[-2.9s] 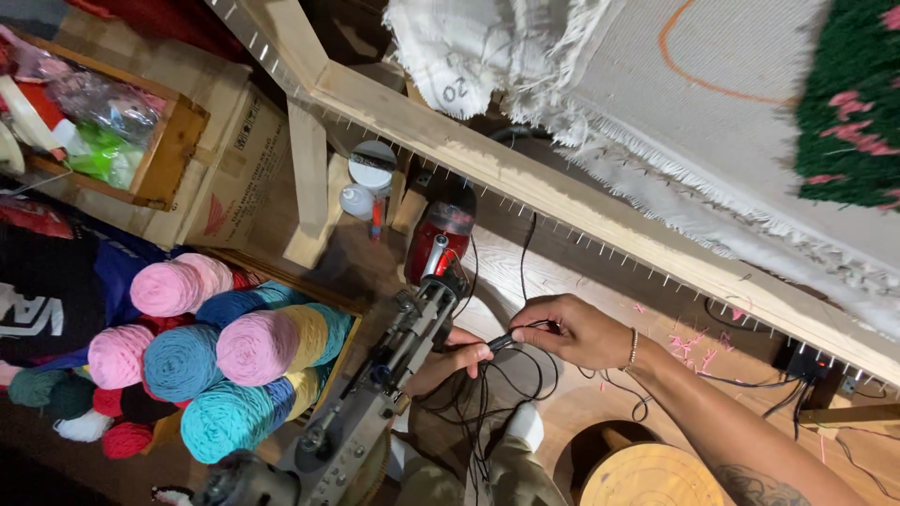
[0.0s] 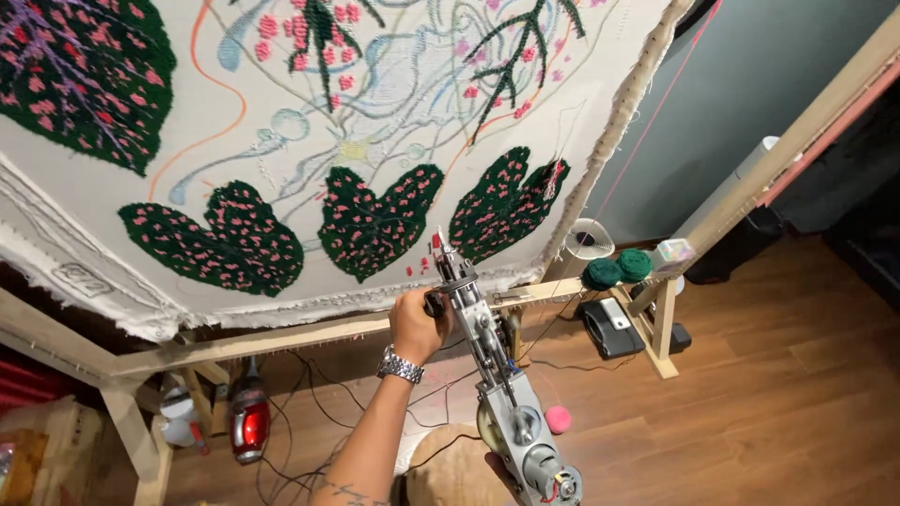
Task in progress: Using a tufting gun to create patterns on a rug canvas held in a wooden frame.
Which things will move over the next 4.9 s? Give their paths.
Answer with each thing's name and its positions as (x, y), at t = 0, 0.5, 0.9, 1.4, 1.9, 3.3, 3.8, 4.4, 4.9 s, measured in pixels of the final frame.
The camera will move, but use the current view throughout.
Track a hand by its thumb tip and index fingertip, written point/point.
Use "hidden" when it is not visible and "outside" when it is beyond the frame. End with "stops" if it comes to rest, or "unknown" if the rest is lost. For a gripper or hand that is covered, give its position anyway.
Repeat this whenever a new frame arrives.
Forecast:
silver and blue tufting gun: (501, 382) (524, 380) (525, 381) (516, 375) (484, 324) (446, 272) (421, 296) (409, 309) (467, 326)
pink yarn strand: (664, 96) (664, 96) (664, 96) (664, 96) (664, 96) (664, 96) (664, 96) (620, 175) (489, 249)
left hand: (445, 296)/(440, 306) (471, 305)/(469, 300) (465, 306)/(472, 302) (464, 298)/(469, 296) (452, 267)/(446, 273) (410, 235)/(407, 234) (412, 245)/(399, 240) (425, 257)/(414, 279) (479, 268)/(482, 253)

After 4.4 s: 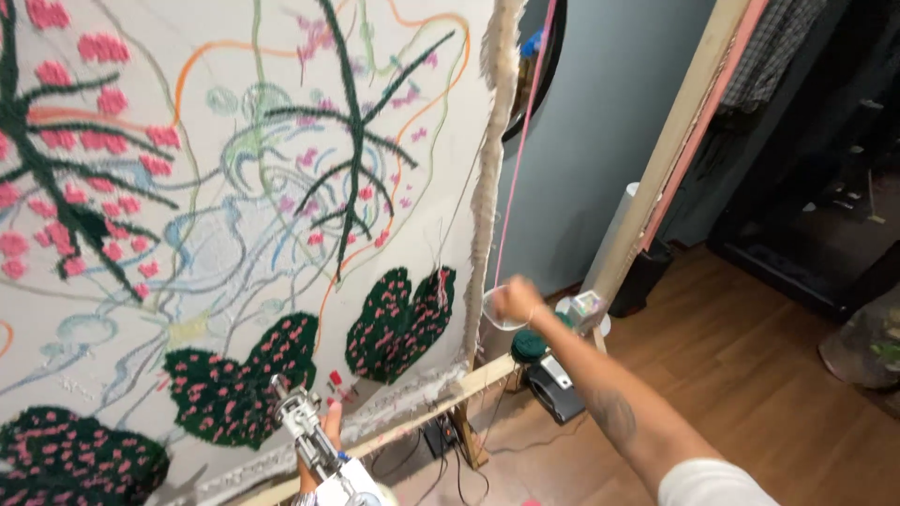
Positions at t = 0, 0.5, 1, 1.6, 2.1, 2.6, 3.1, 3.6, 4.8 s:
silver and blue tufting gun: (335, 475) (397, 486) (389, 501) outside outside outside outside outside outside
pink yarn strand: (503, 260) (400, 386) (417, 444) (409, 483) (377, 410) (383, 376) (377, 435) (381, 427) (388, 428)
left hand: (337, 405)/(332, 434) (392, 410)/(393, 388) (390, 423)/(398, 394) (381, 434)/(389, 410) (378, 436)/(387, 430) (380, 438)/(391, 431) (368, 437)/(376, 424) (374, 438)/(376, 431) (372, 442)/(372, 438)
right hand: (494, 300)/(500, 299) (401, 383)/(404, 396) (421, 463)/(424, 475) (421, 426)/(405, 447) (369, 392)/(361, 401) (375, 363)/(365, 366) (361, 430)/(353, 437) (370, 420)/(364, 414) (378, 413)/(390, 437)

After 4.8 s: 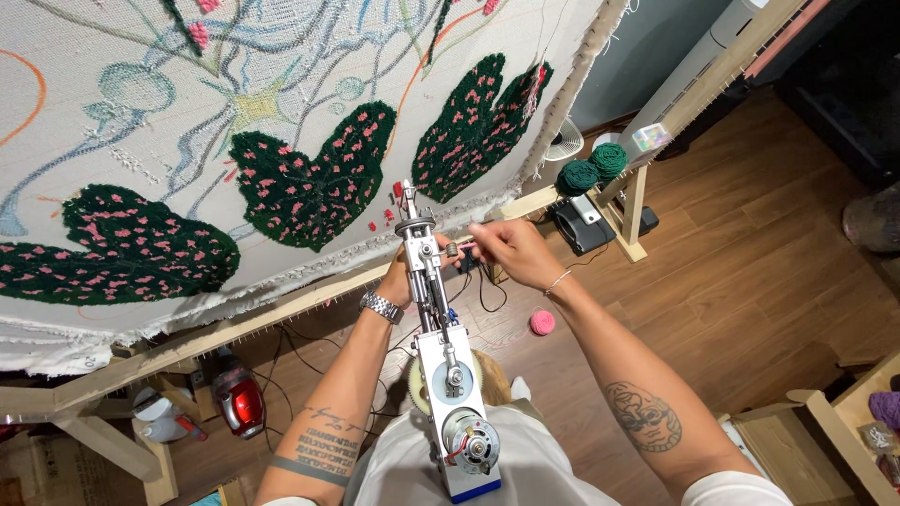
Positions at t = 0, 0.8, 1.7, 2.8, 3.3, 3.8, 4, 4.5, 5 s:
silver and blue tufting gun: (442, 335) (442, 338) (437, 333) (441, 334) (442, 333) (456, 326) (478, 307) (509, 304) (512, 306)
pink yarn strand: (467, 246) (465, 249) (455, 256) (446, 247) (447, 244) (457, 234) (479, 227) (499, 228) (496, 239)
wire yarn threader with red and white tassel: (536, 86) (536, 86) (536, 86) (536, 86) (536, 86) (536, 86) (536, 86) (536, 86) (462, 183)
left hand: (454, 257)/(453, 253) (455, 259)/(452, 254) (449, 256)/(458, 247) (447, 256)/(455, 242) (449, 253)/(456, 243) (468, 240)/(473, 213) (484, 230)/(492, 207) (508, 235)/(502, 196) (491, 223)/(494, 200)
right hand: (474, 229)/(480, 254) (469, 237)/(486, 262) (470, 263)/(459, 244) (449, 261)/(451, 228) (456, 259)/(443, 226) (482, 222)/(464, 204) (490, 212)/(478, 196) outside (480, 162)/(468, 154)

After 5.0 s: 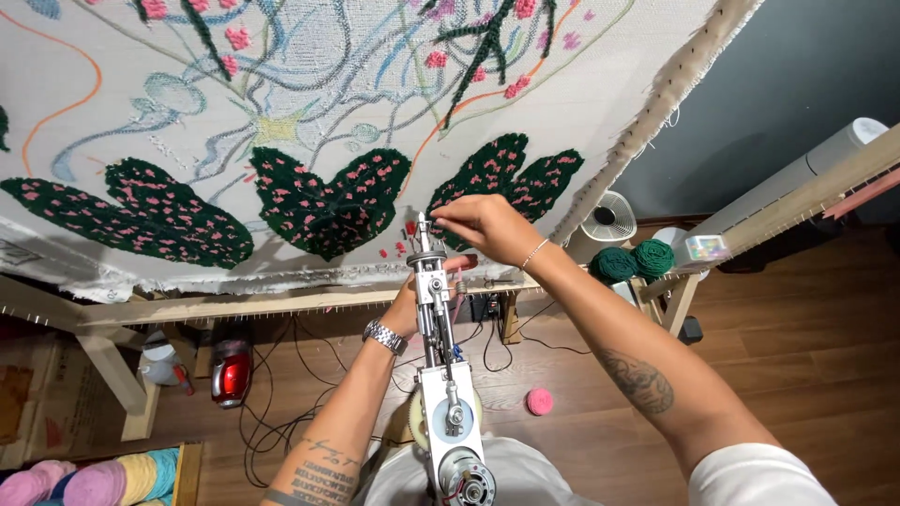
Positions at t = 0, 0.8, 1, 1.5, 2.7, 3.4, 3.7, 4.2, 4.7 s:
pink yarn strand: (456, 298) (465, 294) (466, 294) (462, 290) (457, 280) (455, 296) stops
wire yarn threader with red and white tassel: (447, 233) (449, 241) (452, 240) (448, 237) (469, 259) (467, 259) (468, 259) (474, 257) (465, 255)
left hand: (453, 281)/(470, 260) (453, 279)/(459, 269) (450, 278)/(460, 265) (454, 278)/(468, 261) (452, 275)/(459, 274) stops
right hand: (447, 220)/(439, 209) (437, 232)/(416, 216) (445, 232)/(417, 214) (441, 224)/(437, 226) (478, 257)/(471, 260) (475, 259)/(466, 262) (475, 256)/(469, 263) (480, 252)/(474, 256) (476, 259)/(470, 259)

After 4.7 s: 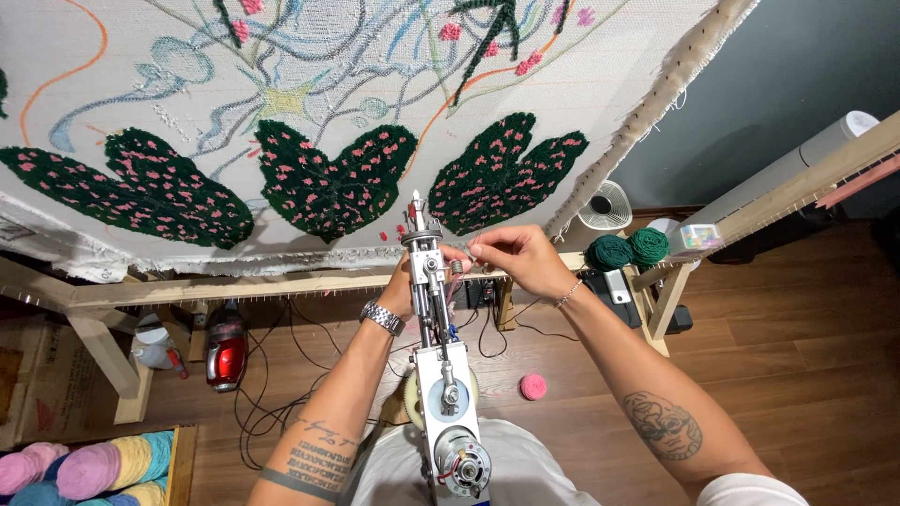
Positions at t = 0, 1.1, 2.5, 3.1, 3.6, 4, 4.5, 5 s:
pink yarn strand: (456, 278) (468, 288) (452, 273) (451, 254) (444, 243) (439, 233) (436, 236) (442, 251)
wire yarn threader with red and white tassel: (465, 245) (437, 209) (379, 240) (391, 222) (388, 221) (387, 224) (381, 221) (405, 208)
left hand: (459, 266)/(465, 262) (460, 263)/(469, 258) (446, 255)/(463, 240) (445, 251)/(464, 244) (441, 247)/(453, 250) (437, 253)/(448, 246) (439, 251)/(447, 259) (450, 252)/(454, 257)
right hand: (479, 248)/(472, 247) (445, 214)/(439, 202) (472, 214)/(468, 201) (470, 248)/(468, 234) (468, 225)/(464, 218) (456, 208)/(455, 204) (441, 213)/(440, 208) (430, 225)/(427, 213)

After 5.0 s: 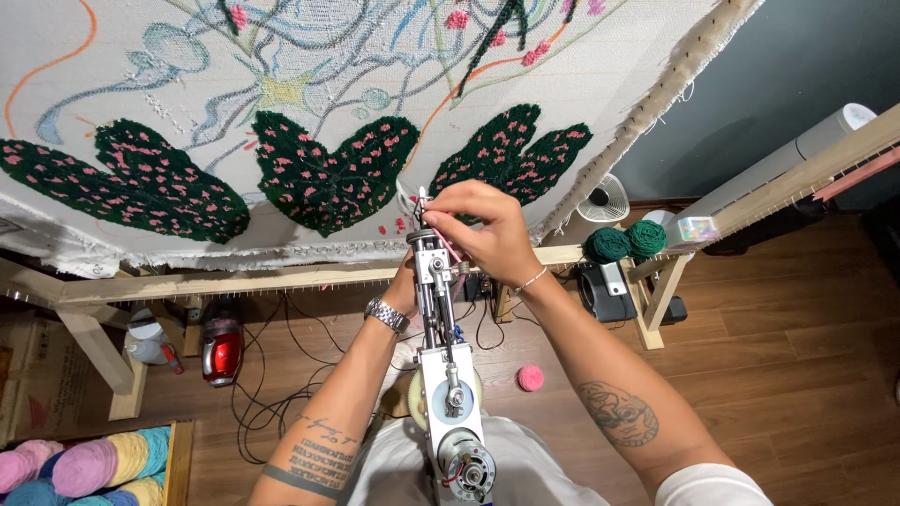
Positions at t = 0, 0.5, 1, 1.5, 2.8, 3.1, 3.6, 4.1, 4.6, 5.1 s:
silver and blue tufting gun: (444, 350) (456, 356) (453, 354) (447, 348) (443, 351) (445, 347) (424, 337) (420, 340) (401, 285) (420, 252)
pink yarn strand: (446, 245) (466, 246) (458, 235) (476, 227) (455, 247) (455, 247) (428, 240) (424, 241) (364, 178) (325, 177)
wire yarn threader with red and white tassel: (405, 200) (425, 211) (453, 212) (545, 258) (520, 282) (588, 219) (581, 153) (565, 170) stops
left hand: (451, 245)/(456, 250) (476, 252)/(480, 236) (474, 248)/(478, 245) (471, 246)/(478, 249) (458, 258)/(458, 257) (467, 260)/(457, 258) (449, 260)/(432, 259) (417, 261)/(419, 256) (352, 219)/(359, 217) (358, 244)/(363, 248)
right hand: (434, 218)/(431, 205) (448, 214)/(424, 204) (456, 213)/(447, 213) (541, 254)/(541, 258) (571, 208)/(563, 210) (633, 154)/(630, 153) (629, 104)/(634, 105) (608, 144)/(624, 136) (466, 361)/(458, 333) (445, 318)/(453, 317)

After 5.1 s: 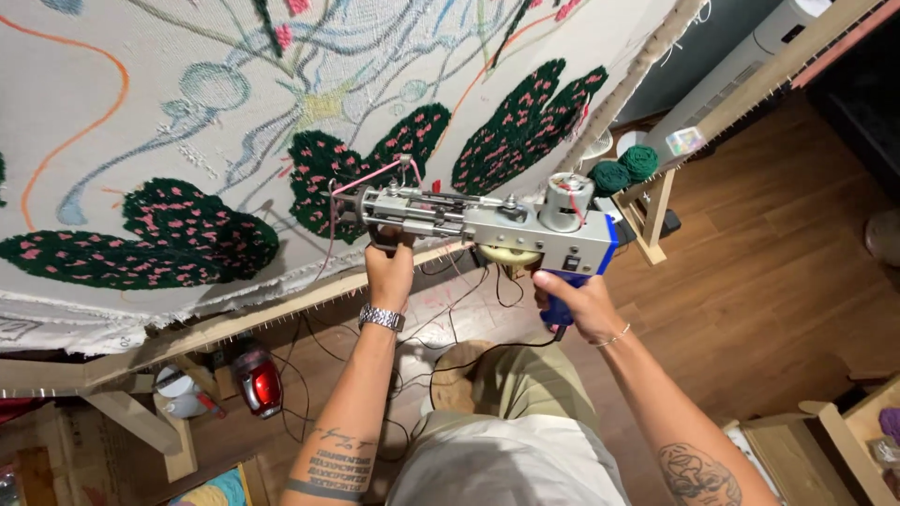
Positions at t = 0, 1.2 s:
silver and blue tufting gun: (481, 225) (542, 217)
pink yarn strand: (366, 179) (427, 172)
left hand: (409, 236)/(413, 239) (484, 236)/(473, 217)
right hand: (538, 278)/(539, 276) (613, 268)/(609, 268)

